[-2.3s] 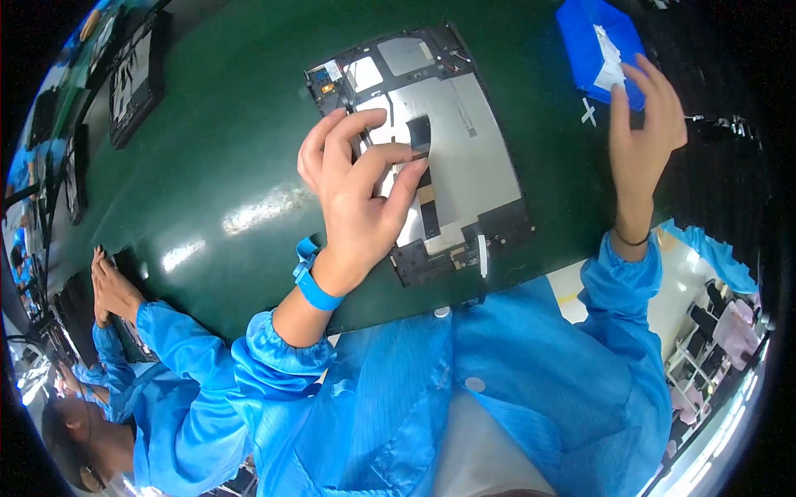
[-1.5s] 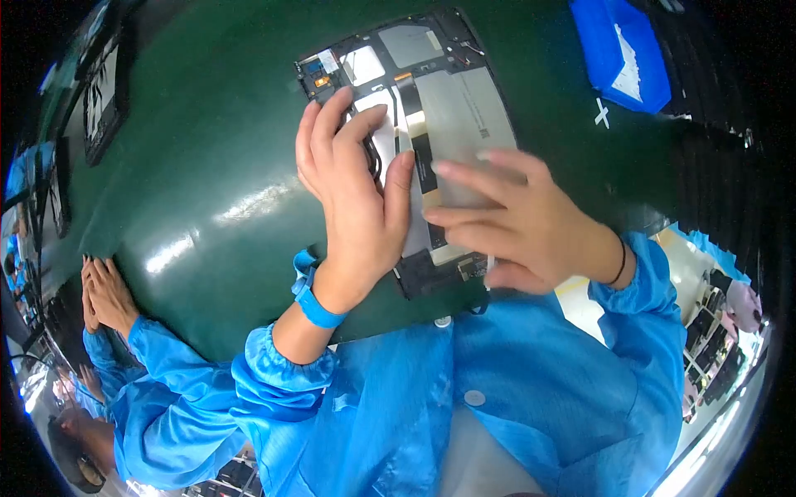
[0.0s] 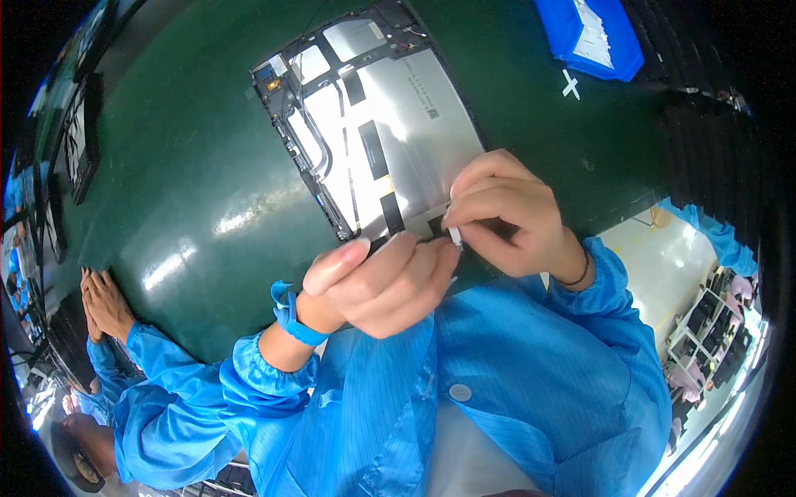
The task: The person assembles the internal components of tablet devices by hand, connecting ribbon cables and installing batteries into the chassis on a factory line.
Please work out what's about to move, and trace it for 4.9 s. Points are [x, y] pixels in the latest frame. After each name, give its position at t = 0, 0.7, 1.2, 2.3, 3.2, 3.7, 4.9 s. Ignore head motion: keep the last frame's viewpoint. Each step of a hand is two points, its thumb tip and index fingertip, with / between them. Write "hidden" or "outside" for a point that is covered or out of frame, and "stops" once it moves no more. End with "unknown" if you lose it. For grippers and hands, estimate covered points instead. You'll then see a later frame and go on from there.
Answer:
left hand: [423, 256]/[447, 264] [429, 177]/[437, 173] [407, 168]/[410, 163] [396, 162]/[385, 153] [389, 159]/[384, 155] [376, 151]/[357, 120] [295, 113]/[241, 86]
right hand: [458, 230]/[455, 219] [639, 60]/[643, 47] [461, 232]/[458, 218] [444, 228]/[442, 217] [440, 258]/[437, 228] [448, 216]/[425, 169] outside

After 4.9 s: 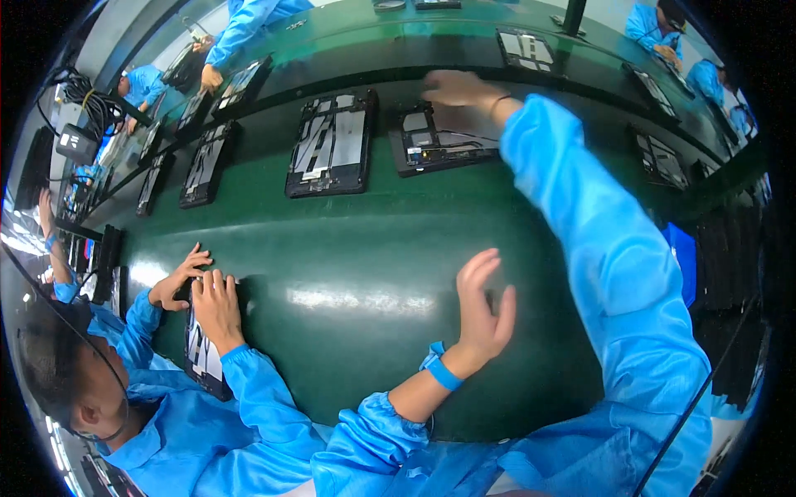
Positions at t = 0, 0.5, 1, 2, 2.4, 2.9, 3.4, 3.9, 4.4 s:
open tablet chassis: [331, 143] [331, 143] [302, 134] [439, 200] stops
open tablet chassis: [445, 137] [447, 146] [460, 137] [572, 325] stops
wide white backing strip: hidden hidden hidden [575, 394] [605, 360] [638, 316] hidden hidden hidden
left hand: [507, 291]/[496, 257] [354, 178]/[314, 160] [317, 170]/[279, 157] [540, 404]/[562, 391] [561, 411]/[572, 407] [569, 405]/[581, 400] [572, 336]/[573, 328] [570, 328]/[565, 296] [573, 349]/[583, 338]
right hand: [423, 96]/[428, 88] [456, 121]/[466, 113] [473, 107]/[469, 91] [627, 343]/[631, 314] [587, 393]/[582, 385] [645, 315]/[649, 315] [589, 402]/[586, 380] [582, 395]/[579, 360] [587, 405]/[583, 399]

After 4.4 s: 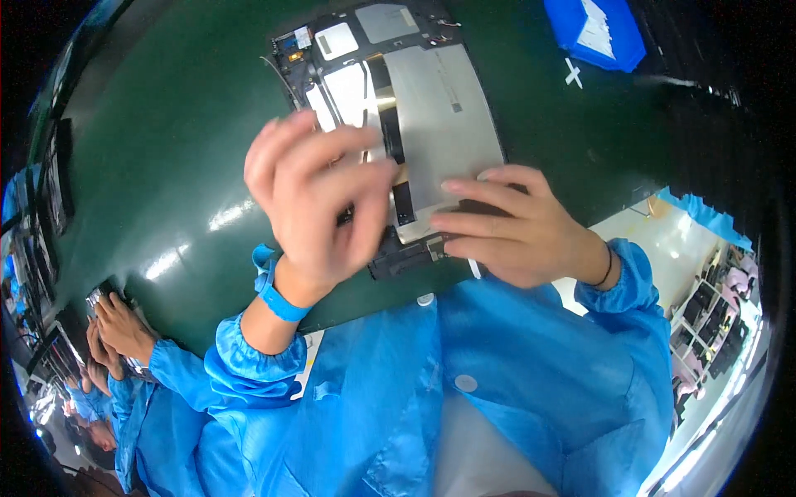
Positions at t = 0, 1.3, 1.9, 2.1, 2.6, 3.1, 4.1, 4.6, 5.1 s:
open tablet chassis: [392, 130] [392, 130] [392, 130] [392, 130] [392, 130] [392, 130] [392, 130] [385, 134] [266, 68]
left hand: [379, 174]/[370, 154] [427, 156]/[411, 155] [436, 150]/[416, 152] [439, 151]/[410, 153] [440, 152]/[403, 153] [429, 154]/[413, 151] [441, 174]/[413, 54] [384, 137]/[316, 47] [143, 223]/[74, 179]
right hand: [475, 248]/[461, 242] [560, 123]/[565, 108] [471, 226]/[468, 213] [469, 222]/[468, 211] [468, 224]/[467, 213] [451, 241]/[453, 202] [482, 230]/[469, 213] [475, 231]/[462, 200] [333, 44]/outside

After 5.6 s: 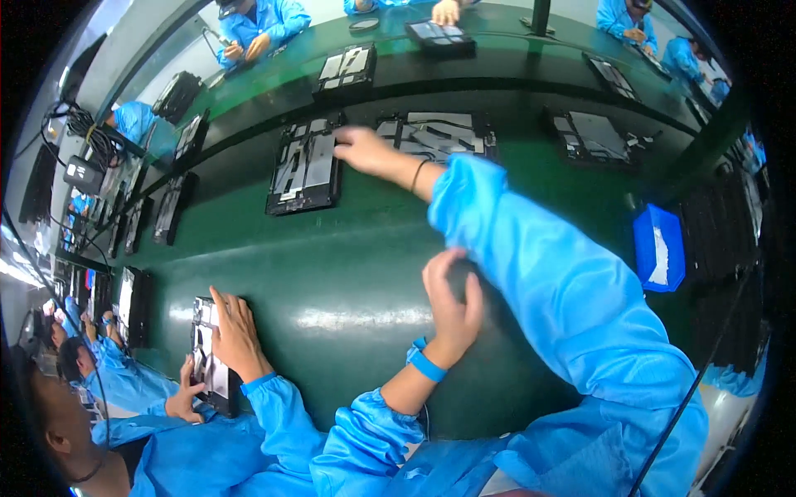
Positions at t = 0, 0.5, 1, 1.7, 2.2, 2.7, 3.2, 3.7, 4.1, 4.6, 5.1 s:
open tablet chassis: [306, 165] [283, 178] stops
open tablet chassis: [435, 137] [404, 150] [524, 249] [549, 323] stops
wide white backing strip: hidden hidden hidden [550, 398] [546, 377] hidden hidden hidden hidden hidden hidden
narrow white backing strip: hidden hidden hidden hidden hidden hidden hidden hidden hidden [553, 396] [602, 323]
left hand: [474, 279]/[455, 249] [465, 266]/[446, 234] [474, 299]/[440, 263] [530, 382]/[541, 380] [524, 401]/[532, 396] [540, 348]/[539, 336] [529, 344]/[531, 336] [518, 332]/[529, 301] [551, 377]/[558, 364] [533, 396]/[546, 399] [541, 415]/[553, 415]
right hand: [331, 149]/[332, 134] [425, 128]/[441, 128] [553, 235]/[542, 208] [571, 369]/[574, 357] [551, 385]/[557, 378] [671, 260]/[678, 248] [545, 418]/[538, 391] [559, 371]/[555, 347] [557, 382]/[563, 373] [561, 394]/[562, 385] [612, 316]/[615, 317]

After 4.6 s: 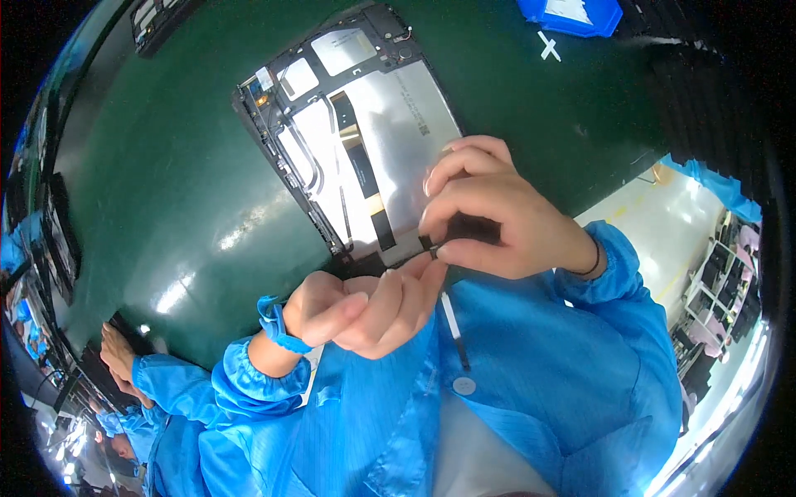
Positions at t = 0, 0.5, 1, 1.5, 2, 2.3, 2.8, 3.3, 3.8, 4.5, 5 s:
open tablet chassis: [358, 143] [358, 143] [358, 143] [358, 143] [358, 143] [358, 143] [358, 143] [358, 143] [344, 154] outside hidden
open tablet chassis: [162, 19] [162, 19] [162, 19] [162, 19] [162, 19] [162, 19] [162, 19] [162, 19] [162, 19] [162, 19] [87, 115]
narrow white backing strip: [434, 252] [484, 112] hidden hidden hidden hidden hidden hidden hidden hidden hidden
left hand: [403, 258]/[425, 259] [416, 294]/[436, 292] [405, 183]/[393, 178] [401, 187]/[389, 184] [406, 185]/[395, 179] [406, 184]/[392, 179] [407, 186]/[395, 181] [406, 184]/[394, 137] [326, 184]/[239, 152] [286, 80]/[240, 63] [325, 63]/[279, 42]
right hand: [450, 243]/[443, 231] [501, 96]/[508, 98] [469, 217]/[471, 212] [450, 249]/[445, 240] [450, 242]/[450, 235] [447, 242]/[449, 234] [449, 245]/[451, 237] [449, 287]/[447, 228] [450, 155]/[460, 76] unknown

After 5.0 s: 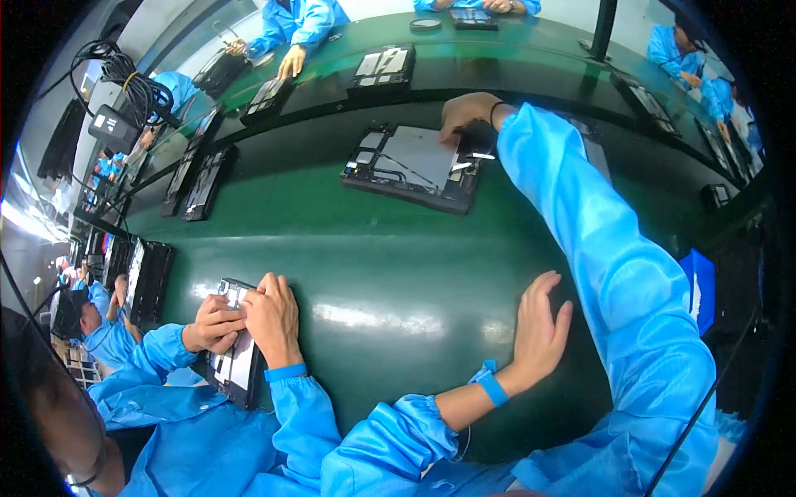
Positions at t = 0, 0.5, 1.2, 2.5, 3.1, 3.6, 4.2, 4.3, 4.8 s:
open tablet chassis: [413, 165] [455, 143] [572, 357] [564, 350] stops
narrow white backing strip: hidden hidden [598, 433] [598, 433] [598, 433] [598, 433] [605, 417] [601, 423] hidden
left hand: [566, 305]/[553, 273] [501, 285]/[488, 256] [543, 437]/[565, 434] [568, 369]/[568, 362] [565, 358]/[574, 317] [571, 430]/[591, 431] [576, 428]/[594, 427] [576, 432]/[592, 433] [597, 385]/[604, 384]
right hand: [442, 147]/[456, 147] [499, 118]/[487, 94] [596, 405]/[597, 387] [584, 421]/[587, 399] [576, 443]/[572, 403] [590, 430]/[585, 427] [601, 427]/[599, 416] [601, 424]/[600, 417] [700, 316]/[707, 305]

